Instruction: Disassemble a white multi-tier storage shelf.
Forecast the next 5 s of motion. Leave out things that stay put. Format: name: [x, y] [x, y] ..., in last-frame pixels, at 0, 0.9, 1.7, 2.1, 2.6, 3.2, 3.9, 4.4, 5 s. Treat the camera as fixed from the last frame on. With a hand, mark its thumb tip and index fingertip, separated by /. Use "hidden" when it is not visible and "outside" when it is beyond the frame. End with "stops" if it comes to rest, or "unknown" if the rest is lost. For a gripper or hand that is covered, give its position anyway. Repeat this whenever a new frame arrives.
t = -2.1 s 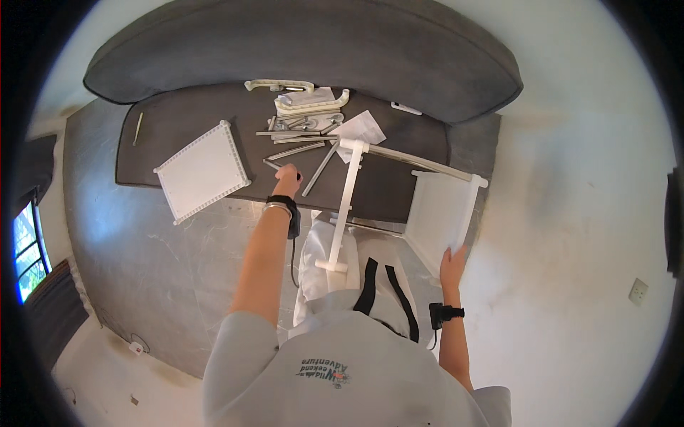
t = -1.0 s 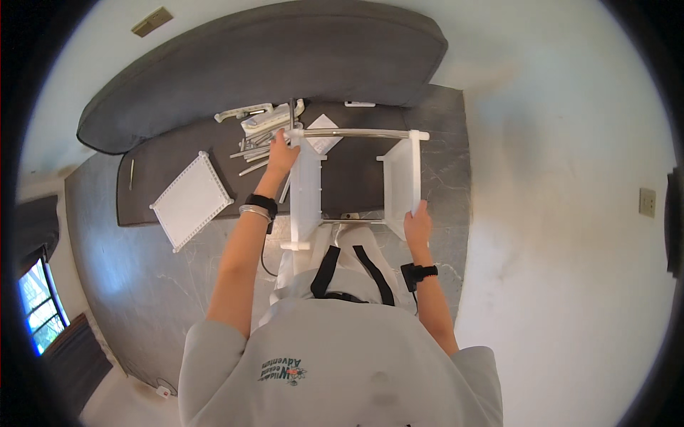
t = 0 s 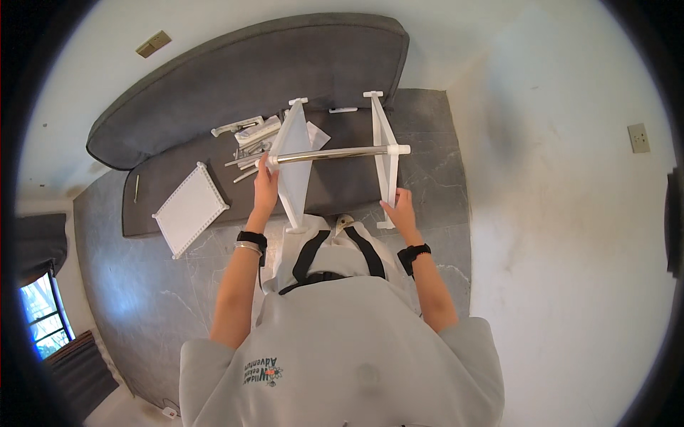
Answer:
white plastic shelf tray: [292, 165] [292, 158] [294, 151] [295, 149] [296, 146] [299, 146] [303, 140] [297, 142] [297, 141]
white plastic shelf tray: [385, 158] [385, 146] [388, 129] [387, 125] [387, 122] [389, 123] [390, 120] [384, 117] [389, 130]
chrome metal rod: [333, 153] [327, 160] [334, 149] [334, 146] [334, 145] [334, 142] [339, 146] [326, 140] [332, 141]
chrome metal rod: hidden [343, 147] [339, 143] [338, 142] [336, 140] [338, 139] [342, 137] [340, 135] [337, 133]
left hand: [277, 174]/[266, 154] [373, 162]/[375, 155] [385, 150]/[382, 144] [386, 144]/[380, 140] [388, 143]/[380, 139] [387, 137]/[380, 135] [393, 140]/[385, 138] [379, 133]/[371, 133] [384, 138]/[378, 134]
right hand: [388, 201]/[398, 192] [387, 178]/[402, 167] [392, 154]/[401, 148] [395, 149]/[402, 147] [397, 147]/[403, 144] [397, 142]/[404, 138] [401, 144]/[406, 139] [389, 140]/[396, 134] [408, 108]/[412, 112]

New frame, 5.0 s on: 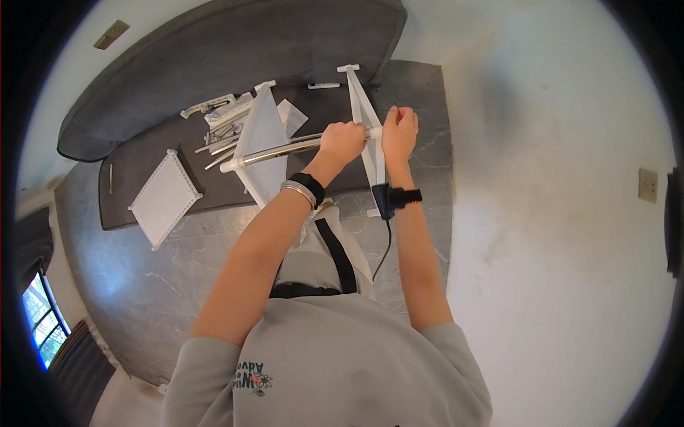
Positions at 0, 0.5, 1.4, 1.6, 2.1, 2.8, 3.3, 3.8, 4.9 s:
white plastic shelf tray: [262, 146] [258, 148] [252, 147] [253, 148] [249, 143] [256, 142] [258, 137] [260, 131] [258, 122]
white plastic shelf tray: [368, 133] [359, 123] [348, 129] [353, 123] [335, 107] [357, 107] [357, 105] [360, 110] [356, 114]
chrome metal rod: [301, 145] [305, 147] [303, 142] [313, 140] [304, 115] [313, 102] [313, 107] [318, 103] [308, 127]
chrome metal rod: [308, 136] [308, 132] [294, 132] [302, 130] [294, 132] [284, 135] [286, 137] [287, 137] [299, 123]
left hand: [362, 141]/[356, 136] [363, 141]/[358, 138] [247, 138]/[241, 137] [246, 137]/[245, 142] [247, 115]/[245, 124] [238, 134]/[233, 136] [234, 111]/[226, 132] [236, 108]/[219, 124] [244, 98]/[226, 97]
right hand: [393, 111]/[398, 113] [399, 108]/[395, 115] [358, 100]/[366, 97] [273, 157]/[276, 141] [257, 145]/[269, 140] [253, 128]/[263, 124] [253, 135]/[262, 131] [248, 122]/[258, 118] [336, 131]/[336, 117]

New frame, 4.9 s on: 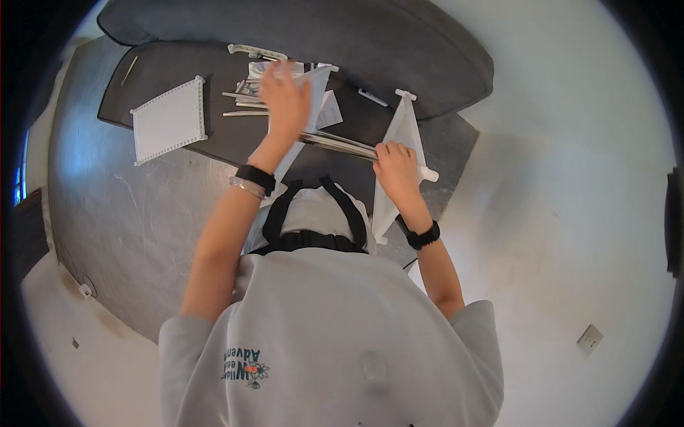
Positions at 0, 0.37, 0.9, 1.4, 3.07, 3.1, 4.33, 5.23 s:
white plastic shelf tray: [307, 115] [300, 119] [328, 79] [327, 76] [322, 75] [321, 74] [321, 66] [299, 95]
chrome metal rod: [351, 147] [338, 162] [334, 170] [351, 143] [279, 133] [267, 130] [260, 71] hidden
chrome metal rod: [344, 139] [347, 139] [360, 144] hidden [354, 143] [353, 142] [345, 132] [361, 148]
left hand: [308, 86]/[292, 75] [384, 176]/[393, 162] [383, 193]/[382, 181] [396, 167]/[403, 158] [279, 139]/[274, 131] [272, 137]/[267, 128] [318, 85]/[307, 82] [285, 103]/[276, 110]
right hand: [372, 166]/[380, 154] [394, 176]/[429, 158] [408, 179]/[422, 174] [398, 176]/[413, 171] [405, 176]/[416, 168] [404, 176]/[416, 169] [410, 185]/[425, 184] [420, 202]/[428, 204]

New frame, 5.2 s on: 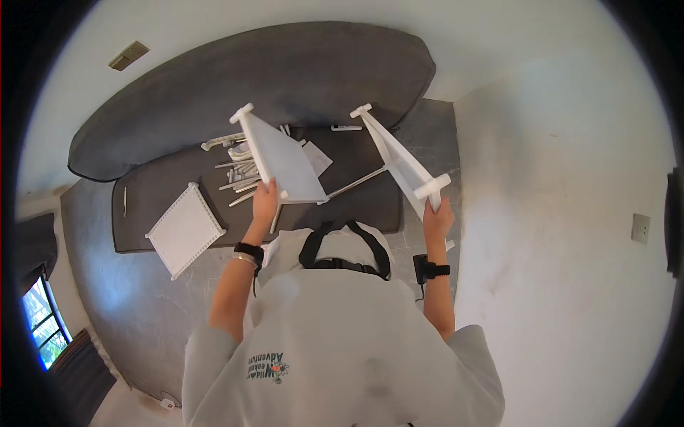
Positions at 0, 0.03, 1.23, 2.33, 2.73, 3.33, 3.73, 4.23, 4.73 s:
white plastic shelf tray: [282, 165] [280, 165] [277, 169] [271, 179] [262, 171] [217, 164] [214, 156] [222, 148] [224, 143]
white plastic shelf tray: [404, 171] [403, 170] [401, 224] [380, 199] [401, 194] [401, 175] [392, 173] [392, 180] [390, 178]
chrome metal rod: [356, 183] [357, 181] [343, 187] [341, 188] [349, 171] [335, 130] [328, 113] [332, 110] [337, 102]
left hand: [275, 176]/[270, 185] [272, 178]/[269, 187] [281, 194]/[273, 199] [247, 156]/[234, 156] [227, 149]/[220, 151] [168, 172]/[168, 171] [176, 194]/[170, 189] [192, 197]/[184, 193] [192, 204]/[178, 196]
right hand: [428, 201]/[436, 199] [429, 201]/[436, 199] [385, 187]/[400, 179] [378, 209]/[384, 197] [405, 221]/[410, 208] [403, 200]/[410, 187] [388, 193]/[397, 177] [409, 199]/[406, 185] [387, 134]/[404, 131]

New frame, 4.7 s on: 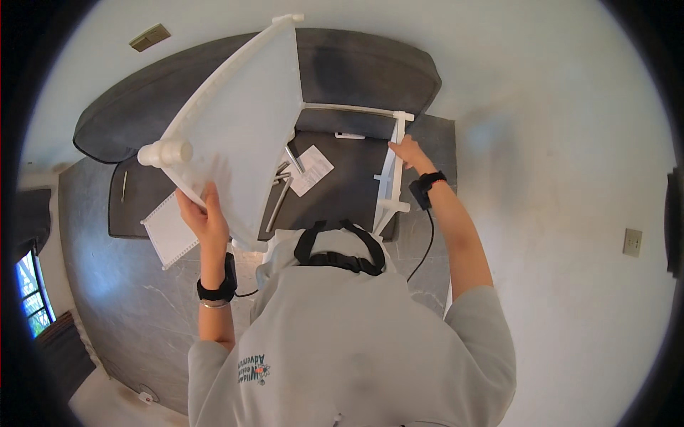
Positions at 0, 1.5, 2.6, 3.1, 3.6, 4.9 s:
white plastic shelf tray: [240, 133] [253, 140] [286, 161] [288, 154] [286, 159] [284, 161]
white plastic shelf tray: [391, 181] [384, 174] [380, 172] [379, 174] [381, 176] [378, 182]
chrome metal rod: [349, 108] [362, 100] [335, 115] [331, 116] [328, 125] [321, 128]
left hand: [208, 184]/[196, 174] [219, 233]/[210, 232] [277, 148]/[266, 135] [380, 138]/[380, 120] [390, 125]/[377, 125] [366, 134]/[362, 133]
right hand: [389, 144]/[405, 142] [387, 157]/[401, 151] [380, 167]/[390, 160] [375, 172]/[388, 162] [385, 172]/[393, 163] [382, 148]/[393, 129]

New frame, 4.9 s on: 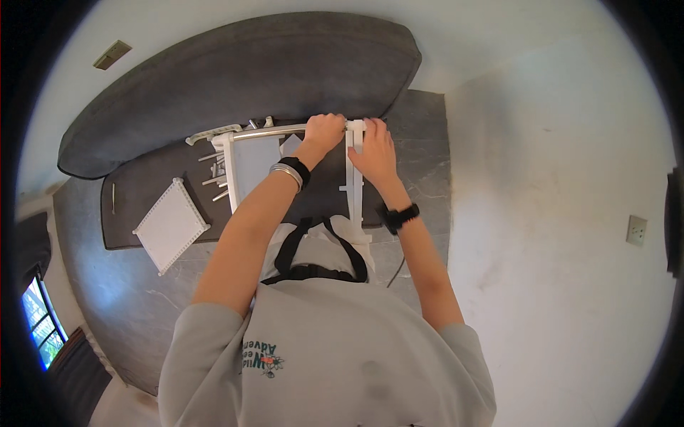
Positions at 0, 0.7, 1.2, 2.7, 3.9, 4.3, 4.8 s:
white plastic shelf tray: [252, 169] [254, 179] [252, 172] [249, 174] [253, 177] [253, 175] [250, 187]
chrome metal rod: [289, 128] [291, 131] [288, 130] [283, 131] [295, 134] [292, 131] [281, 151]
left hand: [340, 128]/[335, 127] [345, 134]/[339, 129] [342, 135]/[336, 133] [337, 134]/[332, 132] [348, 146]/[343, 143] [345, 145]/[340, 140] [335, 154]/[329, 152]
right hand: [355, 145]/[367, 123] [359, 137]/[363, 129] [357, 137]/[361, 123] [351, 134]/[354, 118] [358, 147]/[367, 141] [355, 145]/[363, 134] [368, 125]/[376, 121]

